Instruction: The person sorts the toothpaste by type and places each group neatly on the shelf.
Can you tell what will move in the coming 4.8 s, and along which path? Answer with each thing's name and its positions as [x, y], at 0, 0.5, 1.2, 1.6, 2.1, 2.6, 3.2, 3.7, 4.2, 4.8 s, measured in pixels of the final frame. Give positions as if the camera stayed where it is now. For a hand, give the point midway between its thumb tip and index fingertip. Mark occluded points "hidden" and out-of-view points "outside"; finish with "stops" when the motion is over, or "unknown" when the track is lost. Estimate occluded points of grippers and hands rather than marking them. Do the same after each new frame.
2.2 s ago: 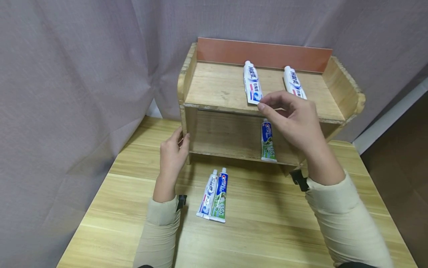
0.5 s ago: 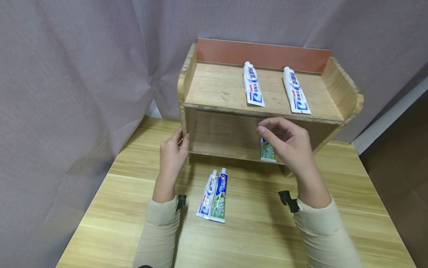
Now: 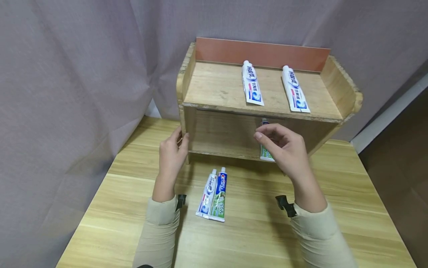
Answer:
right hand: [264, 134] [260, 148] [251, 164] [244, 171] [240, 178] [237, 180] [234, 183] [235, 183] [234, 185] [229, 186]

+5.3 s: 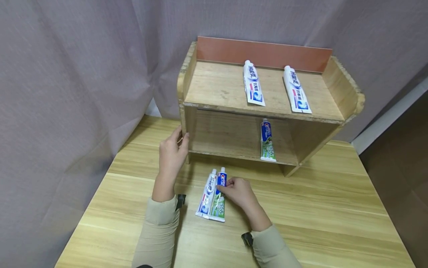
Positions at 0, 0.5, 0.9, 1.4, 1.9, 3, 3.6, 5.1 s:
blue and green Crest toothpaste tube: [219, 195] [221, 196] [225, 196] [228, 197] [231, 197] [234, 194] [234, 192] [234, 190]
right hand: [228, 188] [231, 191] [234, 191] [236, 193] [237, 195] [240, 190] [240, 187] [240, 185]

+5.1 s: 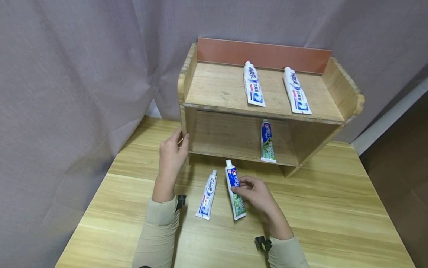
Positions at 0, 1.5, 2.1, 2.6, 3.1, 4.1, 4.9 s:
blue and green Crest toothpaste tube: [235, 191] [237, 183] [237, 182] [237, 175] [238, 169] [238, 161] [238, 156]
right hand: [241, 185] [243, 179] [244, 177] [244, 171] [245, 165] [245, 157] [244, 153]

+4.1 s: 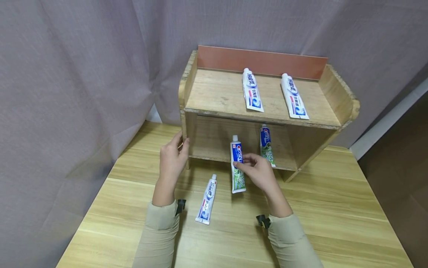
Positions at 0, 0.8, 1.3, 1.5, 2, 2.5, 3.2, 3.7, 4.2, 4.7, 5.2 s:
blue and green Crest toothpaste tube: [237, 165] [237, 160] [237, 158] [237, 156] [236, 154] [236, 152] [238, 149] [238, 147] [239, 145] [239, 143] [239, 142]
right hand: [244, 161] [243, 157] [243, 154] [243, 153] [243, 151] [243, 149] [244, 146] [245, 143] [246, 141] [246, 139] [246, 137]

